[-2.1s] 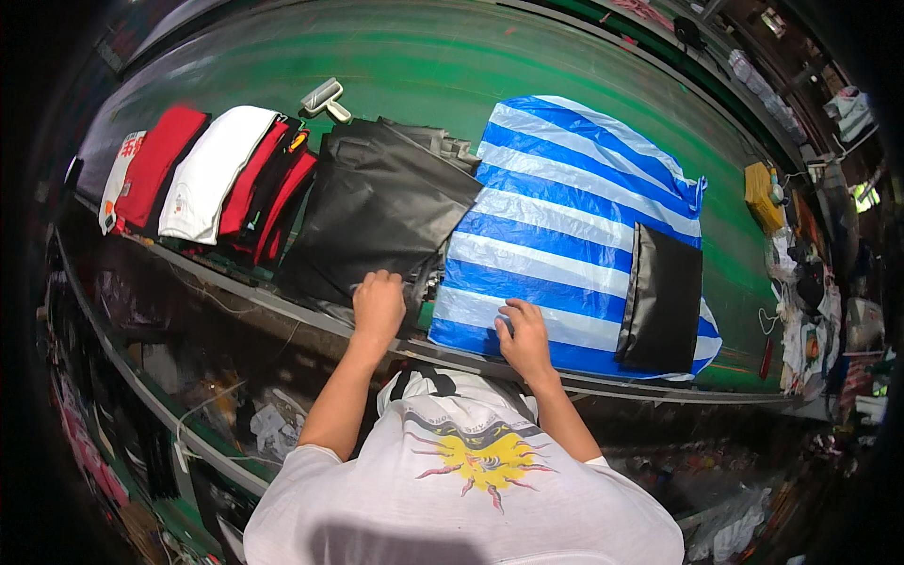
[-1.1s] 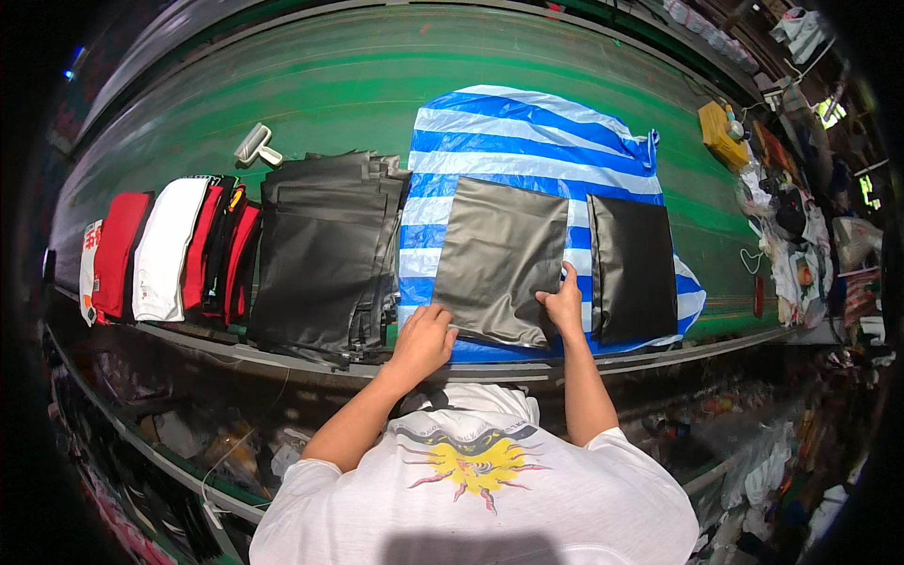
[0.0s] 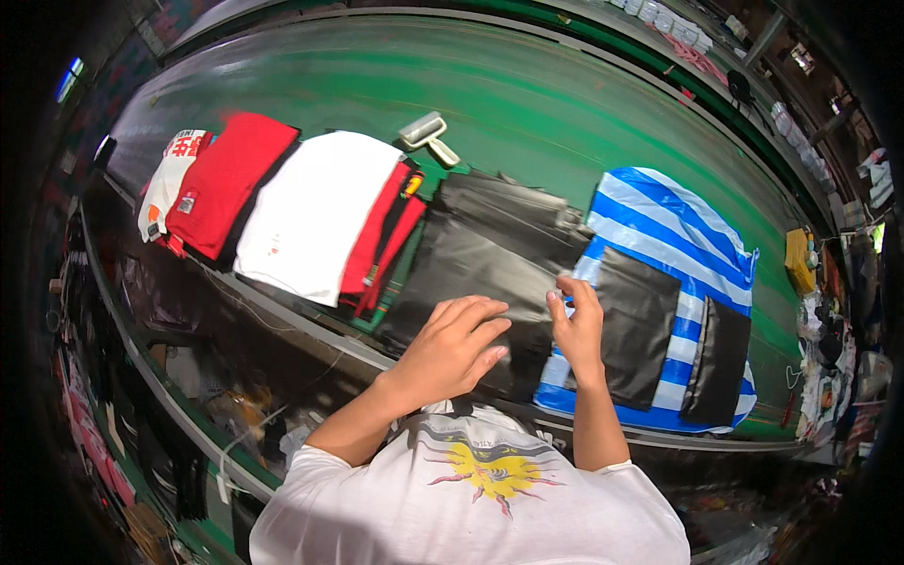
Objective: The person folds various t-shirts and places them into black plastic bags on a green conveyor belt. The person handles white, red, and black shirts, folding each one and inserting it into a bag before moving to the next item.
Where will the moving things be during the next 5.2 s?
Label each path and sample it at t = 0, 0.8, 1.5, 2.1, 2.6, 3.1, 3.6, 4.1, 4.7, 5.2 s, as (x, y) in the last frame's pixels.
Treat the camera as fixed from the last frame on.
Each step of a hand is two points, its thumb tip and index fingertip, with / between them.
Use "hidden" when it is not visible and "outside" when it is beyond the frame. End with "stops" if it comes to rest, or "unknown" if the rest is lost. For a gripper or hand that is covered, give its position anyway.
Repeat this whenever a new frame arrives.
black plastic bag: (631, 322) (631, 322) (631, 322) (631, 322) (631, 322) (631, 322) (631, 322) (611, 327) (624, 326) (656, 305)
folded white t-shirt: (316, 215) (308, 207) (320, 227) (438, 324) (612, 381) (612, 343) (615, 330) (640, 331) (667, 335) (681, 413)
left hand: (501, 352)/(504, 324) (330, 266)/(330, 249) (297, 247)/(295, 235) (369, 348)/(353, 297) (552, 390)/(557, 322) (563, 374)/(564, 357) (580, 370)/(580, 362) (577, 395)/(592, 382) (597, 382)/(605, 376) (620, 377)/(636, 351)
right hand: (552, 294)/(559, 282) (406, 147)/(416, 150) (364, 268)/(408, 194) (484, 366)/(519, 281) (647, 397)/(669, 342) (623, 383)/(626, 368) (581, 399)/(605, 375) (628, 381)/(630, 375) (667, 384)/(666, 371) (712, 444)/(709, 432)

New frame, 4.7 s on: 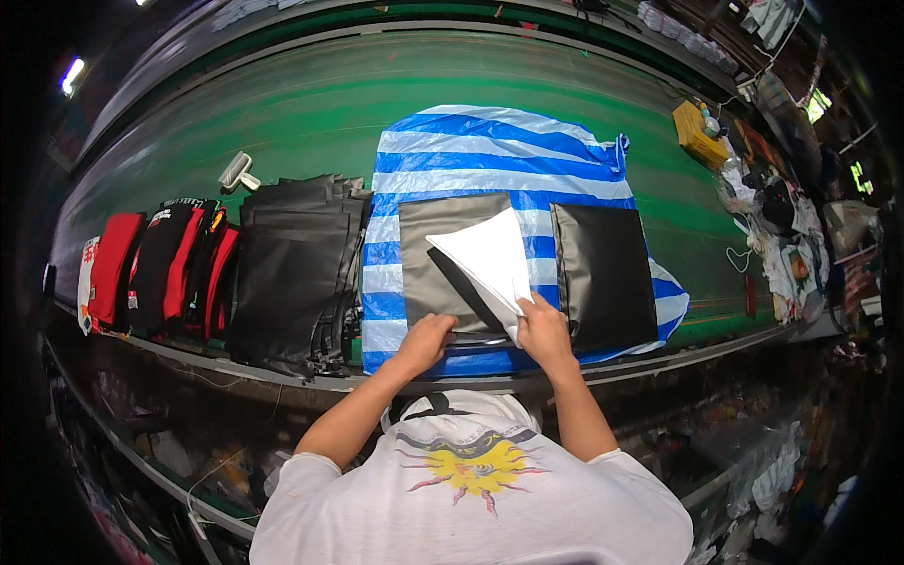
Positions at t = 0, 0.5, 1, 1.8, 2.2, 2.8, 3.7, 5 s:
black plastic bag: (449, 271) (473, 235) (475, 228) (497, 244) (483, 254) (474, 261) (470, 268) (478, 283)
folded white t-shirt: (490, 263) (516, 347) (544, 309) (528, 312) hidden hidden hidden hidden
left hand: (447, 338)/(453, 330) (463, 326)/(471, 292) (458, 318)/(489, 281) (491, 319)/(525, 282) (467, 331)/(488, 298) (423, 303)/(416, 281) (515, 345)/(515, 341) (432, 332)/(425, 285)
right hand: (524, 317)/(519, 303) (603, 374)/(586, 360) (598, 349)/(585, 330) (547, 322)/(545, 311) (509, 339)/(518, 327) (534, 312)/(542, 296) (525, 327)/(534, 310) (526, 337)/(523, 315)

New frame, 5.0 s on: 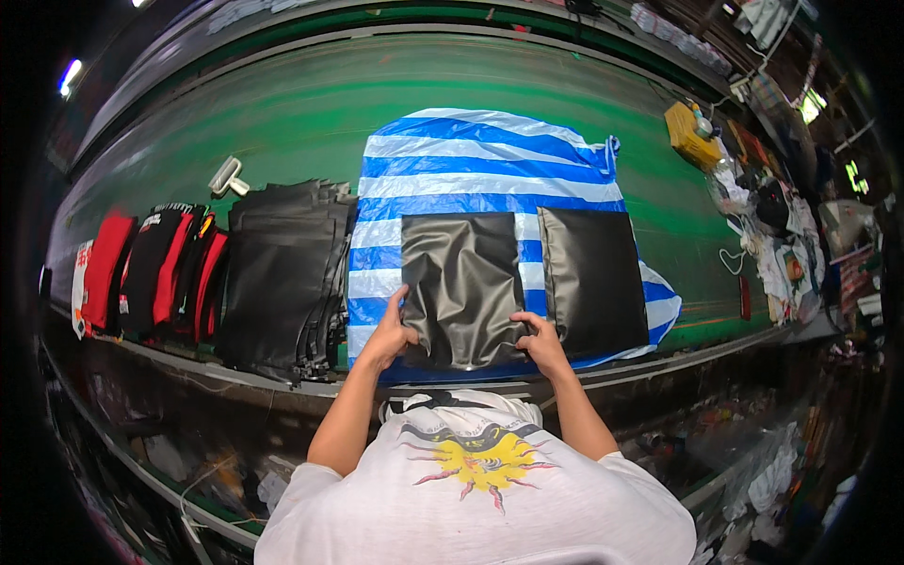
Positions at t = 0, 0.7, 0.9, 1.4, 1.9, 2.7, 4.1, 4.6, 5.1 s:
black plastic bag: (460, 288) (582, 261) (593, 285) stops
black plastic bag: (280, 281) (280, 281) (280, 281) (280, 281) (280, 281) (274, 281) (400, 280) (423, 280) (418, 278)
left hand: (416, 337)/(410, 290) (534, 318)/(536, 277) (543, 333)/(545, 297) (554, 339)/(550, 300) (544, 355)/(545, 312) (344, 345)/(335, 320) (356, 377)/(361, 367) (346, 364)/(345, 355) (196, 337)/(189, 332)
right hand: (513, 341)/(509, 319) (623, 320)/(627, 302) (622, 339)/(626, 321) (626, 326)/(632, 313) (601, 333)/(613, 319) (431, 329)/(432, 312) (475, 325)/(468, 310) (479, 315)/(478, 306) (335, 315)/(333, 307)

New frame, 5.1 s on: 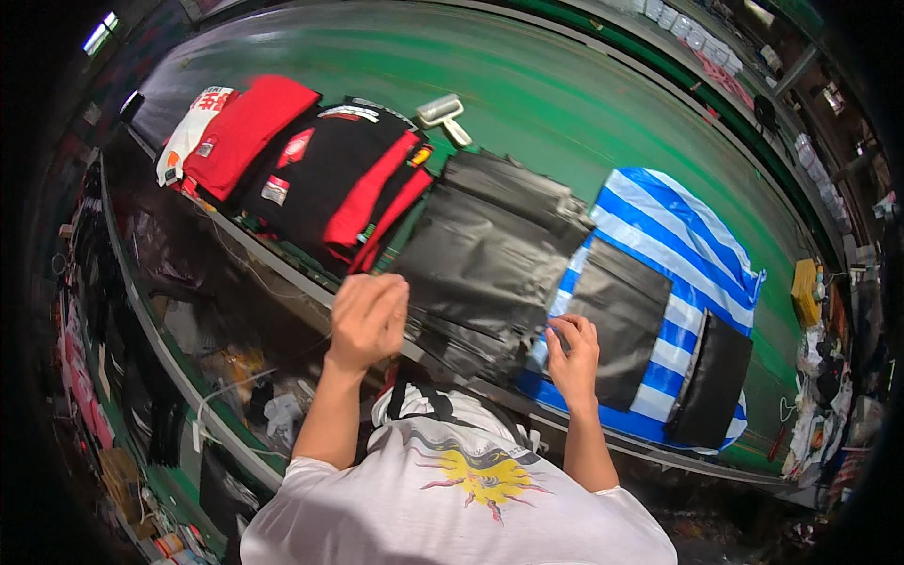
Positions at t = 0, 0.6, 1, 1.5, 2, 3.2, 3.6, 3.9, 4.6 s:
black plastic bag: (617, 319) (617, 319) (617, 319) (617, 319) (617, 319) (617, 319) (617, 319) (617, 319) (593, 317)
folded black t-shirt with red tag: (322, 172) (327, 176) (310, 164) (301, 172) (341, 240) (597, 351) (608, 341) (611, 338) (650, 352)
left hand: (402, 293)/(404, 287) (326, 238)/(328, 210) (310, 216)/(316, 189) (299, 202)/(301, 178) (301, 274)/(308, 249) (545, 362)/(542, 326) (579, 377)/(579, 358) (584, 375)/(592, 356) (553, 389)/(562, 381)
right hand: (551, 332)/(551, 323) (415, 147)/(432, 138) (389, 129)/(414, 114) (340, 201)/(370, 148) (373, 294)/(433, 252) (607, 394)/(613, 375) (564, 405)/(596, 380) (581, 389)/(590, 380) (638, 396)/(642, 383)

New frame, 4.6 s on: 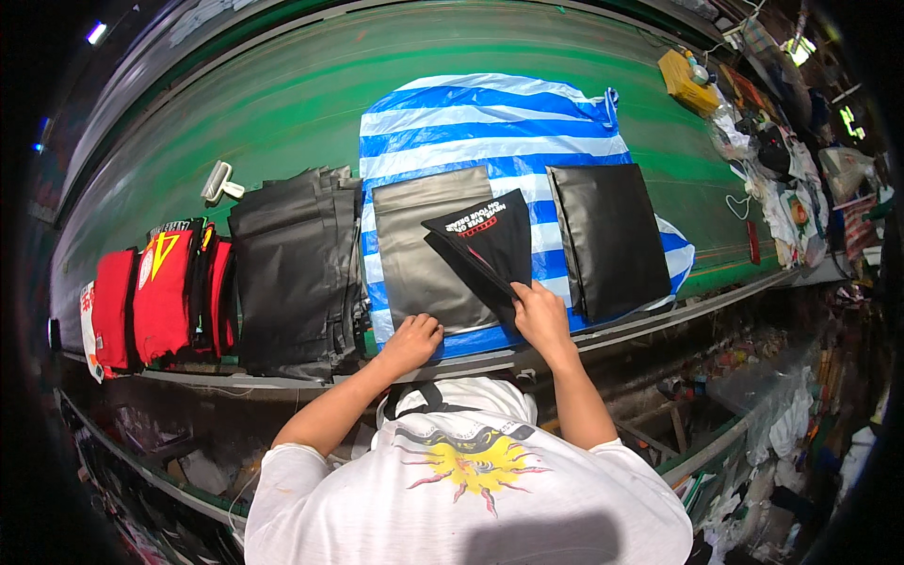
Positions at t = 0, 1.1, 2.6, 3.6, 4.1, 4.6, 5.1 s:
black plastic bag: (428, 254) (420, 256) (428, 200) (446, 219) (445, 239) stops
folded black t-shirt with red tag: (489, 254) (476, 246) (488, 297) hidden hidden hidden hidden
left hand: (434, 341)/(440, 329) (428, 341)/(439, 331) (414, 277)/(431, 244) (462, 319)/(492, 284) (419, 313)/(401, 291) (430, 324)/(410, 296) (414, 322)/(394, 292)
right hand: (517, 301)/(514, 285) (507, 295)/(505, 280) (533, 330)/(530, 310) (501, 300)/(506, 299) (484, 331)/(493, 319) (456, 332)/(472, 325) (486, 305)/(485, 277)

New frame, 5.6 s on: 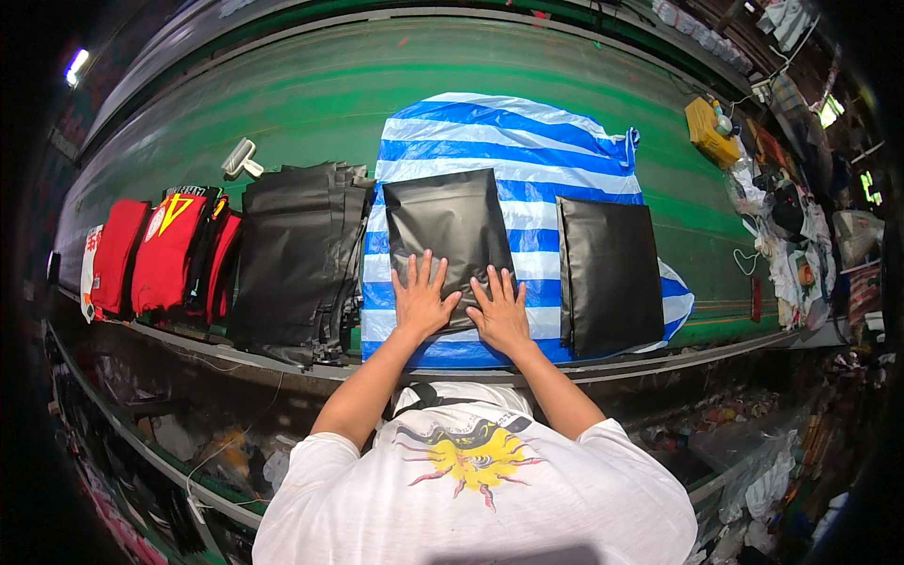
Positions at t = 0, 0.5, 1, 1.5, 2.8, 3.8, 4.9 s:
black plastic bag: (448, 246) (448, 252) (451, 253) (450, 261) (626, 273) (614, 275) (614, 275)
black plastic bag: (292, 264) (292, 264) (292, 264) (292, 264) (292, 264) (295, 261) (393, 286)
left hand: (458, 293)/(443, 258) (500, 328)/(501, 314) (480, 325)/(476, 321) (382, 340)/(386, 327) (572, 322)/(573, 266) (329, 337)/(319, 317) (440, 363)/(443, 349)
right hand: (472, 309)/(476, 279) (512, 313)/(513, 301) (509, 308)/(511, 287) (509, 324)/(512, 306) (650, 317)/(650, 301) (505, 329)/(507, 314) (469, 316)/(476, 282)

